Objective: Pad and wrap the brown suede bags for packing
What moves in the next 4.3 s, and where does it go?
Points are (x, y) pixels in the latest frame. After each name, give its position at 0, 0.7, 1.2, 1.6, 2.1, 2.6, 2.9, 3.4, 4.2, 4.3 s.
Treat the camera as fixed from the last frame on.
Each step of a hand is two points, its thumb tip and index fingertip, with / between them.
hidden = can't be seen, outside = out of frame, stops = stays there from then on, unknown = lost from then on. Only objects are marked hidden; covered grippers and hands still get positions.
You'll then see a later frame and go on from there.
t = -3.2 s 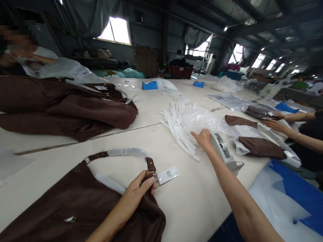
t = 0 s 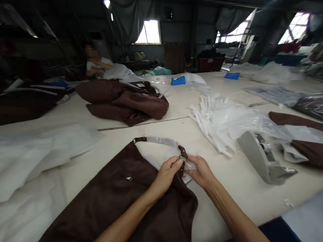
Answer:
brown suede bag: (124, 198) (133, 212) (135, 211) (140, 197) (141, 184) (140, 186) (140, 186) (136, 193) (148, 159) (141, 172)
small white foam piece: (189, 165) (189, 157) (188, 148) (183, 146) (179, 149) (175, 156) (179, 156) (180, 160) (177, 155) (181, 157)
left hand: (184, 160)/(185, 163) (185, 160)/(180, 155) (185, 147)/(181, 144) (188, 150)/(182, 144) (186, 152)/(181, 146) unknown
right hand: (186, 154)/(183, 155) (186, 158)/(186, 152) (191, 155)/(188, 151) (197, 151)/(192, 152) (190, 149)/(185, 154) (186, 149)/(184, 158) (182, 151)/(182, 159) (180, 158)/(180, 160) (179, 163)/(180, 167) (181, 163)/(181, 168)

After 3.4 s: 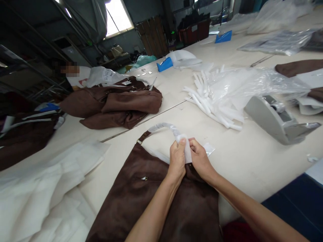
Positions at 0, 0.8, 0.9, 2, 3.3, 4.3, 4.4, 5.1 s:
brown suede bag: (149, 195) (151, 159) (148, 174) (173, 162) (154, 189) (155, 185) (155, 181) (155, 177)
small white foam piece: (185, 149) (180, 146) (185, 147) (195, 144) (200, 149) (198, 154) stops
left hand: (185, 137)/(187, 141) (184, 136)/(184, 140) (185, 137)/(187, 140) (202, 141)/(202, 153) (203, 147)/(204, 156) (198, 151)/(204, 160) (197, 150)/(203, 157) (196, 148)/(200, 148)
right hand: (185, 148)/(185, 149) (184, 153)/(187, 157) (186, 153)/(188, 157) (303, 114)/(298, 117) (290, 145)/(295, 154) (206, 153)/(212, 157) (205, 153)/(208, 156) (192, 152)/(192, 150)

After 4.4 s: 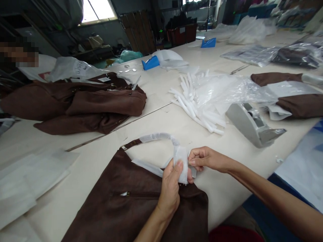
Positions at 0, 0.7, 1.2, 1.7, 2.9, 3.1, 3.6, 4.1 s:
brown suede bag: (131, 205) (132, 199) (124, 219) (121, 239) (140, 211) (147, 200) (172, 191) (166, 213)
small white foam piece: (181, 163) (180, 164) (181, 162) (183, 164) (192, 149) stops
left hand: (182, 161)/(188, 168) (181, 159)/(185, 157) (182, 158)/(175, 145) (184, 166)/(175, 144) (120, 148)/(127, 157) (128, 151)/(130, 155) (148, 153)/(147, 157) (145, 154)/(147, 159)
right hand: (190, 164)/(193, 167) (176, 163)/(177, 159) (183, 157)/(185, 169) (175, 162)/(186, 168) (185, 206)/(180, 179) (183, 209)/(180, 180) (203, 166)/(199, 153) (230, 123)/(234, 124)

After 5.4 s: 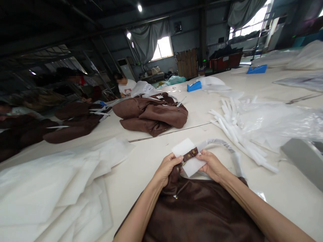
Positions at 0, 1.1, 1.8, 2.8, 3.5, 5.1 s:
brown suede bag: (189, 212) (185, 222) (182, 225) (182, 221) (194, 206) hidden
small white foam piece: (188, 157) (185, 160) (187, 163) (187, 168) (187, 164) hidden
left hand: (186, 157)/(184, 156) (187, 165)/(189, 168) (188, 170)/(191, 169) (179, 165)/(186, 171) (191, 166)/(189, 171) unknown
right hand: (195, 157)/(194, 153) (192, 162)/(194, 163) (195, 163)/(186, 147) (196, 163)/(190, 169) (212, 164)/(204, 158) outside

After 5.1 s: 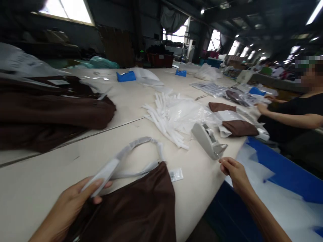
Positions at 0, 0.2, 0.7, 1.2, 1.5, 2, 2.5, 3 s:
right hand: (219, 157)/(220, 164) (172, 162)/(173, 168) (94, 188)/(106, 195) (98, 189)/(107, 198) (101, 188)/(107, 193) (98, 191)/(105, 194) (98, 188)/(104, 187) (102, 180)/(104, 190)

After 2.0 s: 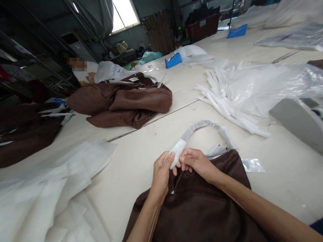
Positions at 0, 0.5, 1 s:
small white foam piece: (177, 152) (179, 153) (184, 153)
left hand: (175, 153)/(178, 162) (179, 154)/(182, 152) (179, 156)/(184, 148)
right hand: (179, 159)/(182, 162) (178, 156)/(180, 156) (180, 151)/(182, 159)

